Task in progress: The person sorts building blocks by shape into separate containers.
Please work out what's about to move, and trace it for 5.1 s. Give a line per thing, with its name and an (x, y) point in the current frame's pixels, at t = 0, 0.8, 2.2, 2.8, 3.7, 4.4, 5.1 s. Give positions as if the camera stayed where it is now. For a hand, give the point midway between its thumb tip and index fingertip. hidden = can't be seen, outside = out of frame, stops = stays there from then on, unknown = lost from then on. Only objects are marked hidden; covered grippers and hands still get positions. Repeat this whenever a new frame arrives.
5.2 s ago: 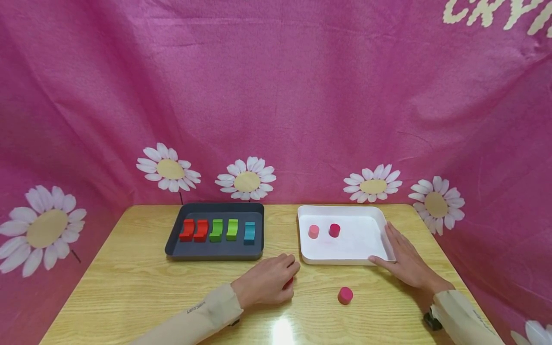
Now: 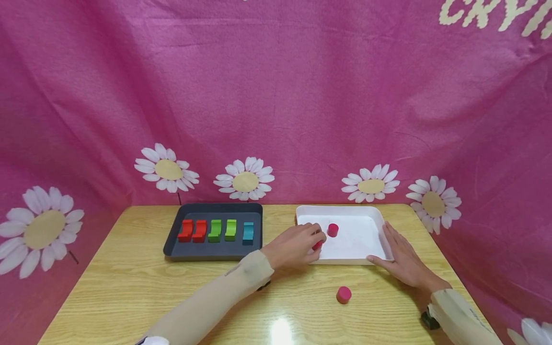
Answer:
dark pink cylinder block: (343, 294) (343, 294) (345, 295) (343, 300) (324, 294) (339, 247) (340, 241)
left hand: (323, 244) (324, 273) (351, 288) (348, 294) (333, 291) (342, 244) (341, 238)

